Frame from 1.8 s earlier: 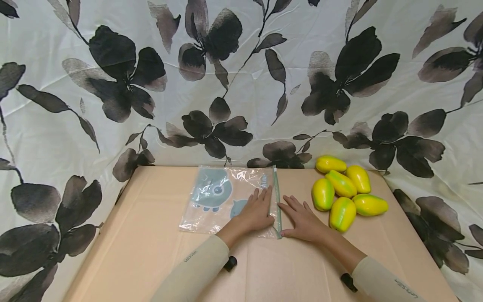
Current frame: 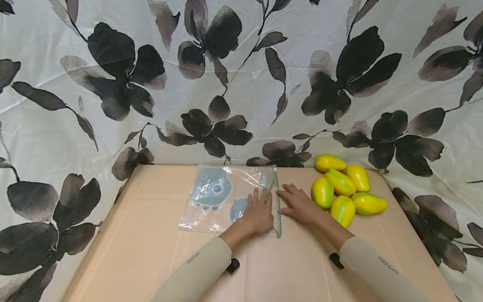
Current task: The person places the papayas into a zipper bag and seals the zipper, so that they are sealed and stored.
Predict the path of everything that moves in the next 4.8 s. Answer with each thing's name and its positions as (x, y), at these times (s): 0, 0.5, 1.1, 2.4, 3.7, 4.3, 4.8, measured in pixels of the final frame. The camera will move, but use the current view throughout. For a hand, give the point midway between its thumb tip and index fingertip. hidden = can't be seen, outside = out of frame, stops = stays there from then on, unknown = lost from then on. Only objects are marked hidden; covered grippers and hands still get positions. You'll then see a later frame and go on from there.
left hand: (271, 203) (276, 209) (269, 208) (262, 208) stops

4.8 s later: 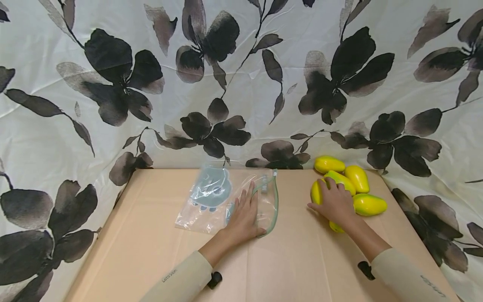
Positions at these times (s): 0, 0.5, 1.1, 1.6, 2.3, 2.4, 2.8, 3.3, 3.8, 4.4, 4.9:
yellow-green papaya: (320, 194) (318, 193) (313, 192) (302, 196) (282, 197) (279, 197) (271, 195) (264, 191) (256, 191) (257, 187) (257, 187)
right hand: (314, 193) (313, 195) (312, 192) (302, 196) (285, 197) (282, 196) (275, 194) (270, 193) (270, 194) (287, 189) (324, 195)

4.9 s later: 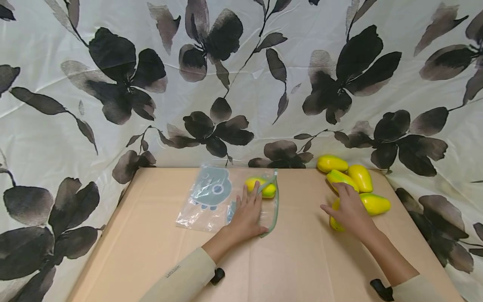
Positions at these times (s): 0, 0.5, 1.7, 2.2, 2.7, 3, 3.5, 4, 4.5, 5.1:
yellow-green papaya: (341, 214) (341, 213) (326, 204) (312, 197) (296, 194) (291, 193) (280, 192) (275, 193) (268, 191) (259, 190)
right hand: (327, 196) (335, 209) (328, 203) (314, 197) (301, 194) (296, 192) (286, 192) (281, 192) (276, 191) (271, 191)

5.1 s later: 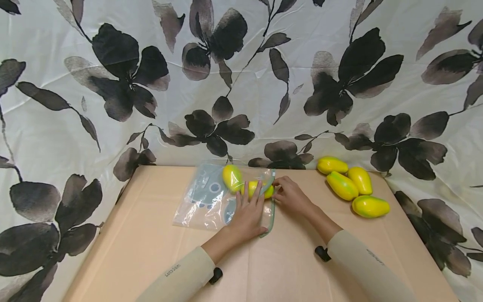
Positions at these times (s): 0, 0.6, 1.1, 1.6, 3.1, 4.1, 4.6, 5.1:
yellow-green papaya: (371, 206) (371, 206) (371, 206) (371, 206) (369, 206) (348, 202) (323, 193) (294, 192)
right hand: (271, 191) (275, 192) (298, 193) (332, 196) (376, 211) (352, 204) (327, 196) (299, 192)

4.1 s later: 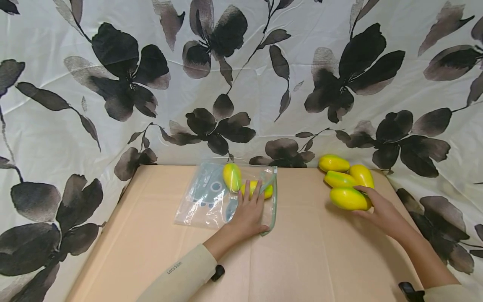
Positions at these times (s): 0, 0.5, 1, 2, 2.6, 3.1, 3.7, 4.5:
yellow-green papaya: (350, 199) (325, 191) (296, 190) (275, 190) (267, 185) (257, 176) stops
right hand: (354, 201) (329, 193) (301, 189) (279, 193) (276, 188) (274, 182) (282, 185) (328, 177)

